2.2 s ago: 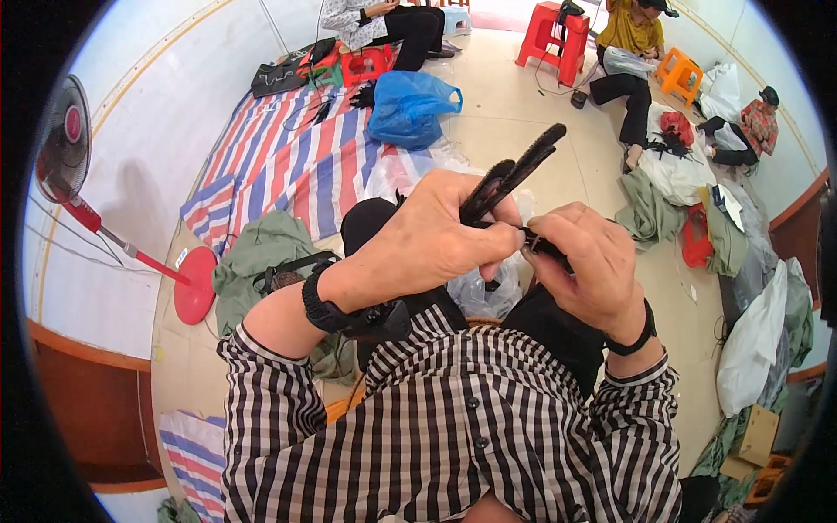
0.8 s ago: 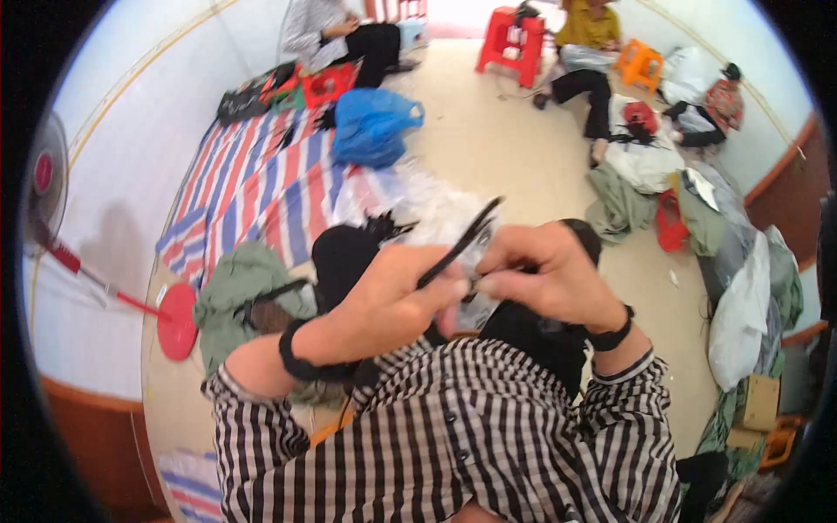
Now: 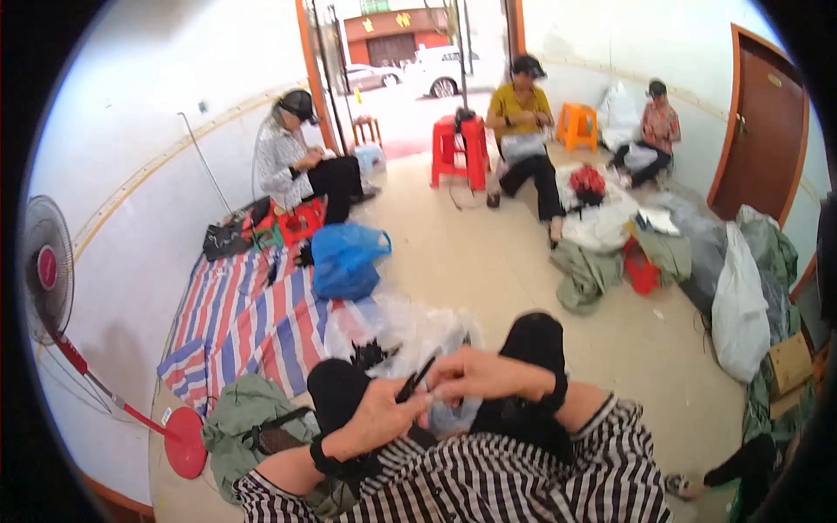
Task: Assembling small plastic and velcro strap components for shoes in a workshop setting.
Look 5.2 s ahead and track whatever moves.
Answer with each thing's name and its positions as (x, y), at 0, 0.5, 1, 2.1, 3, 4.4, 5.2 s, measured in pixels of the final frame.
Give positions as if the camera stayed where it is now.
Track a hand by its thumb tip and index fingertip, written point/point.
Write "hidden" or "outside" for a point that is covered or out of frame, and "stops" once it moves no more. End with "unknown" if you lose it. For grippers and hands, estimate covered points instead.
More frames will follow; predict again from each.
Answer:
black strap with metal buckle: (430, 394) (451, 404) (438, 378) (437, 392) (412, 363) (437, 347) (451, 356)
bunch of black straps: (413, 380) (439, 391) (437, 401) (426, 412) (396, 363) (402, 346) (416, 354)
left hand: (431, 396)/(428, 407) (443, 402)/(442, 398) (428, 390)/(427, 383) (436, 408)/(433, 396) (413, 366)/(421, 371) (426, 354)/(431, 360) (441, 365)/(448, 359)
right hand: (435, 397)/(436, 396) (449, 391)/(447, 392) (451, 379)/(444, 366) (447, 399)/(447, 386) (435, 371)/(420, 360) (447, 335)/(433, 334) (453, 355)/(445, 345)

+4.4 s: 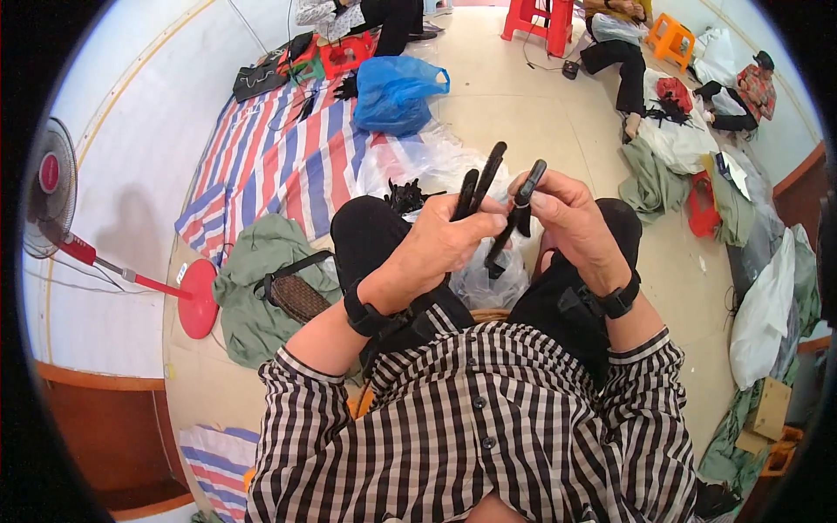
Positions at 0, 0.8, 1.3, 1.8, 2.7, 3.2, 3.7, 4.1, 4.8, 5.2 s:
black strap with metal buckle: (518, 209) (528, 224) (520, 232) (508, 220) (515, 225) (520, 227) stops
bunch of black straps: (471, 196) (485, 211) (476, 231) (477, 225) (485, 228) (490, 231) (488, 237) (490, 238) (489, 237) (493, 243)
left hand: (502, 215)/(503, 224) (518, 234)/(524, 227) (515, 250)/(527, 244) (505, 238)/(511, 225) (509, 234)/(518, 227) (511, 236)/(518, 235) (508, 240)/(518, 236) (509, 241)/(516, 237) (505, 239)/(508, 242) (507, 240)/(512, 236)
right hand: (536, 197)/(515, 189) (528, 222)/(522, 208) (534, 205)/(527, 192) (526, 204)/(515, 198) (534, 224)/(528, 233) (537, 222)/(531, 233) (535, 229)/(527, 237) stops

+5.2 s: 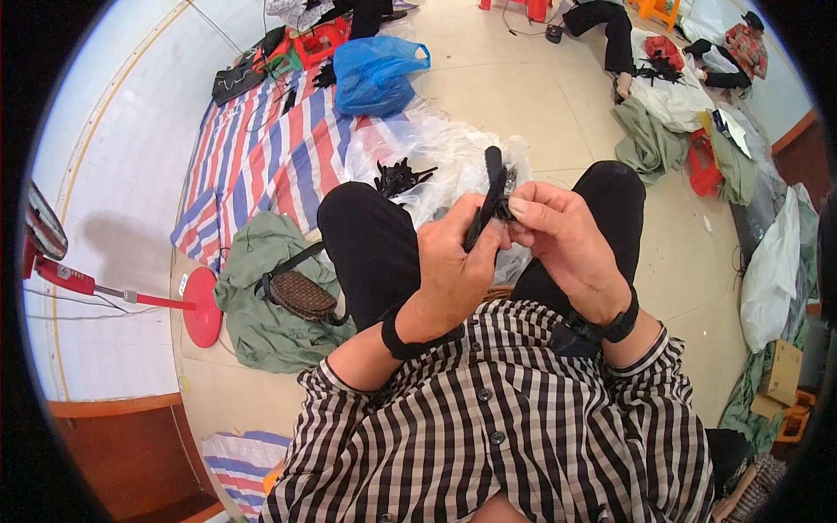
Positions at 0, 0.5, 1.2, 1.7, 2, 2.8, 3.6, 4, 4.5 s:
black strap with metal buckle: (505, 208) (504, 214) (504, 238) (500, 244) (501, 228) (521, 200) hidden hidden hidden
bunch of black straps: (480, 222) (479, 231) (473, 257) (457, 269) (453, 249) (481, 213) (451, 175) (441, 110) (423, 123)
black slotted strap: hidden hidden hidden hidden hidden hidden (474, 155) (460, 97) (447, 116)
left hand: (495, 218)/(500, 213) (498, 228)/(500, 231) (507, 256)/(498, 251) (494, 262)/(492, 255) (492, 245)/(496, 248) (505, 216)/(507, 237) (460, 168)/(475, 173) (455, 105)/(464, 109) (438, 120)/(451, 125)
right hand: (518, 200)/(512, 214) (518, 201)/(509, 191) (525, 221)/(514, 219) (516, 224)/(505, 229) (512, 203)/(509, 204) (514, 210)/(513, 207) (451, 133)/(450, 138) (513, 147)/(511, 153) (510, 199)/(510, 200)

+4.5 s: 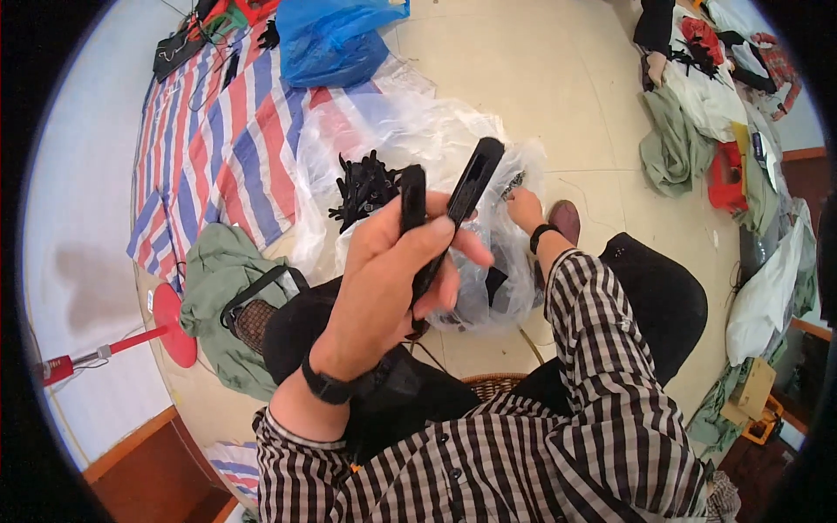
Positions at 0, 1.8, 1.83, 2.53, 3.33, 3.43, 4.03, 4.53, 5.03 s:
bunch of black straps: (413, 216) (439, 208) (443, 209) (473, 231) (465, 232) (467, 231) (478, 234) (486, 248) (492, 256)
black slotted strap: (460, 203) (471, 182) (471, 180) (502, 205) (490, 201) (492, 201) (517, 221) (533, 245) (539, 257)
small metal buckle: hidden (530, 186) (533, 192) (525, 246) (521, 231) (521, 233) (560, 212) (567, 215) (550, 246)
left hand: (444, 220)/(465, 214) (477, 200)/(491, 200) (482, 203)/(495, 205) (513, 235)/(515, 237) (512, 237)/(509, 234) (511, 236)/(512, 238) (503, 228)/(515, 233) (518, 250)/(525, 262) (522, 260)/(523, 274)
right hand: (510, 201)/(510, 200) (543, 179)/(529, 174) (547, 187)/(534, 182) (539, 236)/(531, 239) (530, 240)/(526, 221) (528, 244)/(524, 224) (572, 219)/(558, 200) (583, 216)/(562, 201) (571, 253)/(556, 226)

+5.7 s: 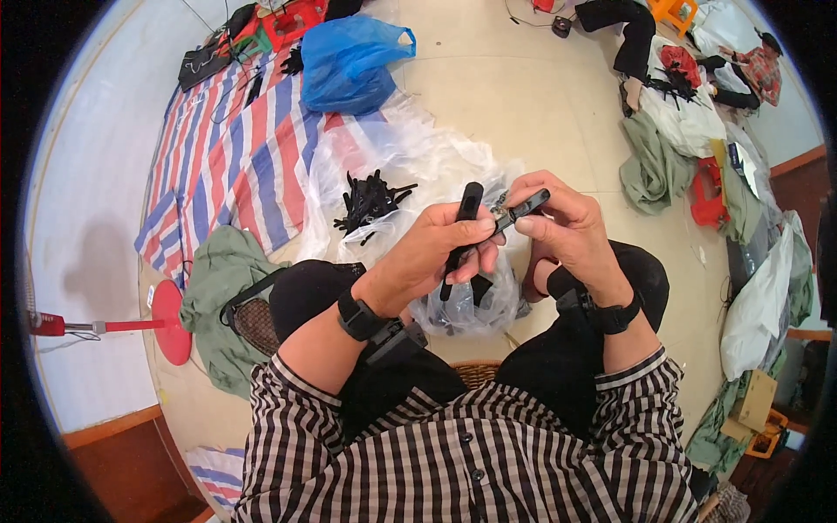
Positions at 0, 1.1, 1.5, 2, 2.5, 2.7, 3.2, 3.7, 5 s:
bunch of black straps: (464, 220) (455, 213) (442, 208) (426, 218) (431, 224) (438, 226) (426, 233) (414, 233) (389, 275)
black slotted strap: (510, 216) (502, 233) (505, 226) (499, 234) (494, 247) (494, 252) (497, 259) (493, 259) (496, 285)
small metal buckle: (510, 214) (506, 234) (514, 226) (507, 235) (498, 247) (493, 251) (506, 259) (505, 259) (511, 287)
left hand: (491, 219)/(493, 237) (487, 219)/(487, 237) (482, 208)/(484, 237) (471, 219)/(470, 244) (472, 231)/(470, 252) (479, 240)/(474, 259) (472, 249)/(473, 262) (467, 243)/(464, 266) (470, 283)/(461, 299)
right hand: (521, 224)/(513, 210) (510, 245)/(507, 227) (508, 243)/(509, 217) (506, 248)/(507, 223) (500, 262)/(496, 234) (495, 266)/(494, 239) (497, 276)/(502, 246) (490, 272)/(505, 245) (494, 289)/(503, 262)

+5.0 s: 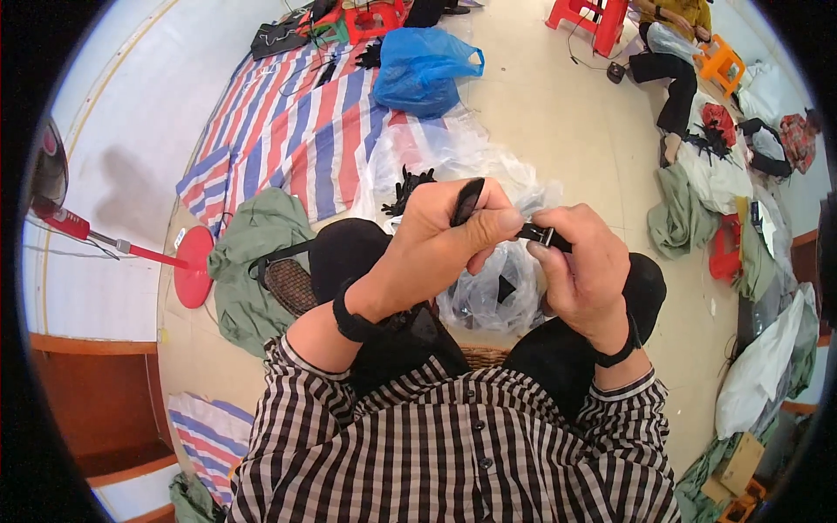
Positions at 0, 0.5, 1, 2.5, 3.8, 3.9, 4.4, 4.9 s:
bunch of black straps: (466, 205) (414, 246) (402, 325) (382, 339) (439, 319) (426, 305) (468, 311) (514, 226)
black slotted strap: (536, 233) (531, 298) (499, 373) (483, 380) (491, 355) (487, 350) (512, 266) hidden
small metal buckle: (547, 237) (549, 307) (504, 374) (477, 378) (480, 357) (471, 348) hidden hidden
left hand: (522, 218)/(511, 237) (508, 267)/(486, 296) (476, 371)/(462, 371) (446, 383)/(447, 376) (455, 352)/(445, 345) (455, 334)/(450, 333) (471, 332)/(480, 305) (513, 247)/(520, 235)
right hand: (532, 246)/(543, 218) (521, 296)/(553, 281) (491, 349)/(499, 352) (476, 368)/(481, 371) (491, 379)/(486, 339) (478, 376)/(472, 339) (516, 264)/(514, 265) (468, 261)/(464, 269)

